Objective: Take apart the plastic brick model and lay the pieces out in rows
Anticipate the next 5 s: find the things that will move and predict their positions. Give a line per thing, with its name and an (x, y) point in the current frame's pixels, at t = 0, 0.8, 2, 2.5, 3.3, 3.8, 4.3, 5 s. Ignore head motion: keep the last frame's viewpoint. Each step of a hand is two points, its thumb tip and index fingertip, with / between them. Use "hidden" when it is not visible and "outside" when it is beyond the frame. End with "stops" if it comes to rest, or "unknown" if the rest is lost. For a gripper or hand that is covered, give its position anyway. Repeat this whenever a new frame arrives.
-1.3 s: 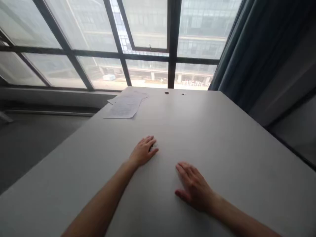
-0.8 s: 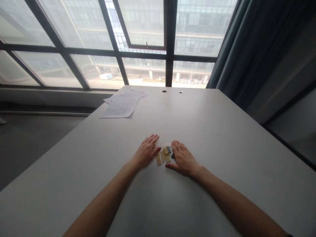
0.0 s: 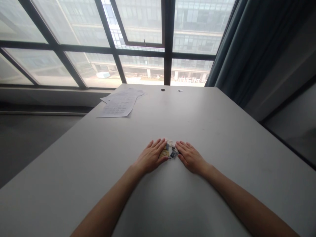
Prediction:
long tan plate: hidden (160, 153) (168, 163) (166, 168) (151, 167) (149, 168) (149, 168) (148, 173)
narrow tan strip: hidden hidden (161, 153) (161, 153) (161, 153) (160, 155) (160, 156) (173, 159)
left hand: (168, 158)/(168, 142) (156, 154)/(155, 149) (169, 172)/(167, 159) (170, 174)/(168, 159) (151, 173)/(152, 160) (151, 174)/(152, 163) (151, 174)/(152, 161) (157, 169)/(157, 156)
right hand: (179, 155)/(174, 145) (173, 156)/(173, 143) (168, 169)/(168, 164) (168, 167)/(164, 167) (171, 159)/(163, 151) (164, 157)/(157, 152) (163, 160)/(159, 153) (178, 156)/(165, 155)

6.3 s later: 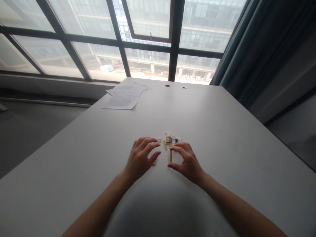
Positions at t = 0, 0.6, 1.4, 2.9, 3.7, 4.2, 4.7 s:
narrow tan strip: (171, 156) (164, 159) (159, 159) hidden hidden hidden hidden
narrow tan strip: (165, 145) (165, 145) hidden (166, 156) (163, 158) (161, 164) (162, 167)
left hand: (159, 152)/(160, 147) (152, 163)/(155, 158) (155, 164)/(157, 161) (159, 159)/(162, 157) (158, 159)/(160, 158) (161, 159)/(161, 154) (163, 159)/(159, 159)
right hand: (167, 167)/(169, 150) (164, 167)/(165, 150) (159, 164)/(159, 155) (172, 153)/(163, 157) (169, 161)/(167, 165) (164, 169)/(165, 163) (160, 176)/(162, 156)

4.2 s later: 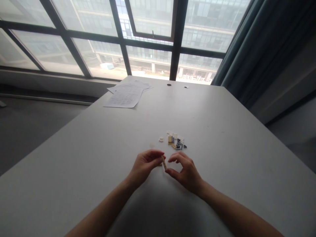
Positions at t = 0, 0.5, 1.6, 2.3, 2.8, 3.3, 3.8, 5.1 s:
narrow tan strip: (164, 164) (165, 167) (166, 160) (164, 158) (164, 157) (164, 158) (164, 157) hidden
thick tan brick: (170, 140) (170, 140) (170, 140) (170, 140) (170, 140) (170, 140) (170, 140) (165, 158)
left hand: (164, 159)/(163, 154) (166, 159)/(162, 159) (157, 162)/(160, 158) (159, 164)/(163, 161) (159, 163)/(164, 161) (158, 163)/(164, 160) (157, 162)/(162, 157) (160, 162)/(163, 157)
right hand: (166, 170)/(168, 163) (163, 176)/(165, 156) (166, 168)/(167, 154) (163, 164)/(166, 158) (163, 163)/(165, 159) (163, 163)/(163, 154) (169, 150)/(170, 141) (170, 156)/(164, 159)

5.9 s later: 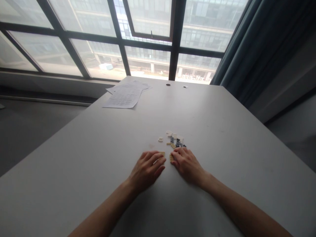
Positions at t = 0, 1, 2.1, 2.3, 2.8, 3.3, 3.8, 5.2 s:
short wide tan plate: (173, 146) (173, 146) (172, 146) (171, 149) (166, 160) (165, 161) (167, 159) (174, 148)
right hand: (173, 161)/(170, 157) (172, 161)/(170, 152) (173, 147)/(173, 148) (170, 150)/(172, 150) (166, 162)/(166, 159) (166, 164)/(164, 160) (167, 163)/(167, 156) (164, 169)/(161, 164)

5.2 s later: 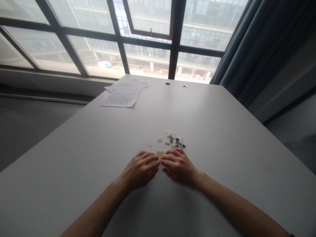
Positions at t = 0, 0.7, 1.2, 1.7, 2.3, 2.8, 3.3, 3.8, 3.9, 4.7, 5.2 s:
small narrow tan brick: (167, 144) (167, 144) (167, 144) (167, 144) (159, 158) (160, 159) (161, 159) (163, 167) (164, 168) (164, 170) (164, 171)
left hand: (157, 167)/(163, 165) (157, 167)/(163, 162) (155, 162)/(159, 159) (156, 162)/(159, 160) (160, 161)/(160, 154) (159, 163)/(162, 157) (161, 164)/(160, 163) (161, 168)/(164, 167) stops
right hand: (163, 169)/(160, 164) (164, 169)/(159, 162) (174, 143)/(172, 140) (167, 142)/(167, 144) (159, 159)/(161, 154) (159, 164)/(159, 154) (160, 164)/(162, 157) (164, 172)/(162, 168) (165, 170)/(161, 168) (164, 173)/(162, 169) (164, 176)/(164, 168)

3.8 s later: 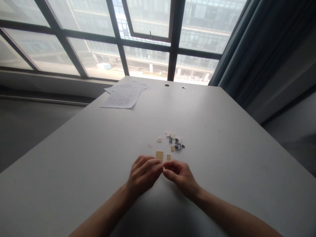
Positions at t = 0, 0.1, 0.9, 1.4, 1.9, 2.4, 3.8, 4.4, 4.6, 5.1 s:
small narrow tan brick: (163, 167) (164, 168) (164, 169) (164, 171) (165, 170) (177, 157) (179, 158) stops
left hand: (161, 169)/(164, 167) (161, 169)/(164, 167) (161, 172)/(166, 168) (161, 170)/(166, 167) (161, 170)/(164, 168) (161, 167)/(163, 165) (159, 162)/(159, 160) (160, 162)/(160, 160) (159, 162)/(160, 160) (161, 166)/(163, 163)
right hand: (164, 172)/(162, 168) (165, 170)/(161, 168) (164, 173)/(162, 169) (164, 176)/(164, 168) (164, 176)/(163, 168) (178, 161)/(176, 155) (180, 161)/(178, 156) (179, 161)/(177, 154) (175, 153)/(173, 147) (174, 154)/(172, 152)

